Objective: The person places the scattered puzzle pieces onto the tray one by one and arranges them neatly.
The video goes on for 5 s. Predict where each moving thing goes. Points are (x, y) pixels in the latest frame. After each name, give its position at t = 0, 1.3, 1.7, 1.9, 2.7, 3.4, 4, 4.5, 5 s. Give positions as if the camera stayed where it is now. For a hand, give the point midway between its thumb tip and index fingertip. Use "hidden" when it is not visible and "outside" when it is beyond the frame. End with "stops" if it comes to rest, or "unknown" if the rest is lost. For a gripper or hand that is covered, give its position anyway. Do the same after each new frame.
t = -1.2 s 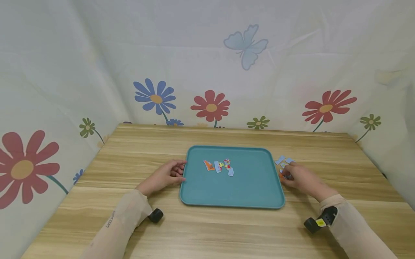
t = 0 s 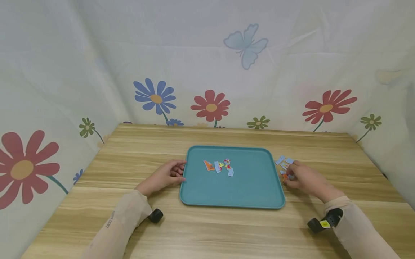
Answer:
orange puzzle piece: (285, 177) (265, 165) (253, 165) (248, 165) (238, 168) stops
right hand: (280, 178) (260, 167) (250, 167) (243, 166) (234, 167) (232, 168) (242, 163) (253, 159) (266, 159)

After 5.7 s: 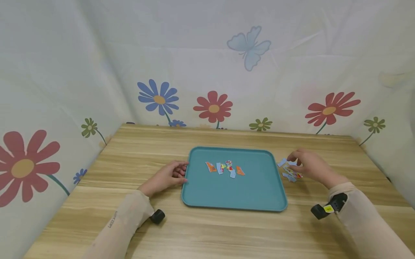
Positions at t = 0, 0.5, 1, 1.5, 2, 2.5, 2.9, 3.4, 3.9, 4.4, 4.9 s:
large multicolored puzzle piece: (291, 170) (291, 170) (290, 169) (290, 169) (290, 169) (292, 168) (293, 165) (289, 165) (280, 163) (267, 164) (257, 165)
right hand: (282, 164) (286, 169) (287, 172) (286, 171) (286, 171) (288, 169) (288, 166) (283, 165) (275, 163) (262, 164) (252, 166)

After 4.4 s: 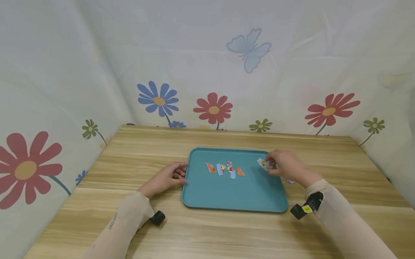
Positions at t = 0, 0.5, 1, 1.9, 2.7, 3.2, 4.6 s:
large multicolored puzzle piece: (267, 165) (257, 166) (252, 168) stops
right hand: (262, 165) (252, 167) (249, 168) (248, 170) (253, 162) (261, 158) (277, 172)

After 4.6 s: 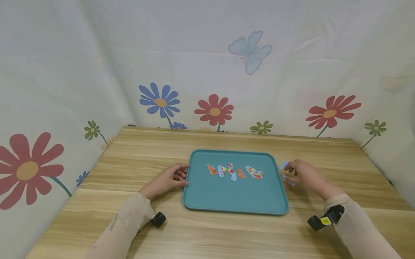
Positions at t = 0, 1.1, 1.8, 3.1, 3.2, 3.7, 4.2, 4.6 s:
light blue puzzle piece with red spot: (289, 180) (288, 179) (288, 178) (286, 171) (285, 170) (278, 168) (263, 172) (246, 178)
right hand: (278, 174) (279, 178) (280, 179) (281, 173) (279, 172) (272, 170) (257, 172) (240, 177)

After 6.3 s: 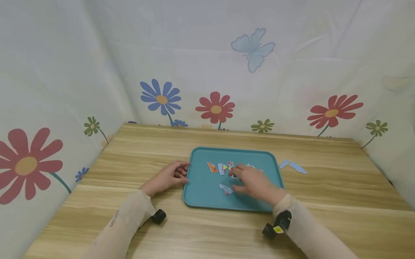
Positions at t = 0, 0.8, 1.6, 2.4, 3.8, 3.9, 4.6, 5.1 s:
long plain light blue puzzle piece: (298, 168) (298, 168) (298, 168) (298, 168) (295, 165) (295, 165) (297, 161) (289, 159)
right hand: (227, 181) (249, 163) (273, 156) (285, 163) (288, 166) (288, 166) (288, 161) (281, 159)

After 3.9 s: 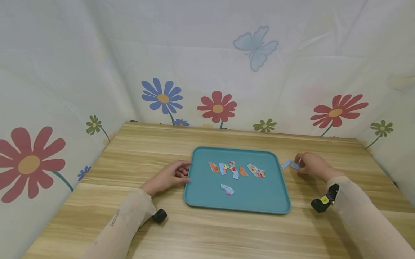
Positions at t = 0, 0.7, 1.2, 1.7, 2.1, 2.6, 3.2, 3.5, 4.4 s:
long plain light blue puzzle piece: (297, 166) (298, 162) (291, 160) (280, 164) (266, 172) (252, 181) (243, 187) stops
right hand: (290, 166) (290, 162) (282, 159) (272, 164) (260, 172) (246, 180) (238, 186) (236, 187) (250, 169)

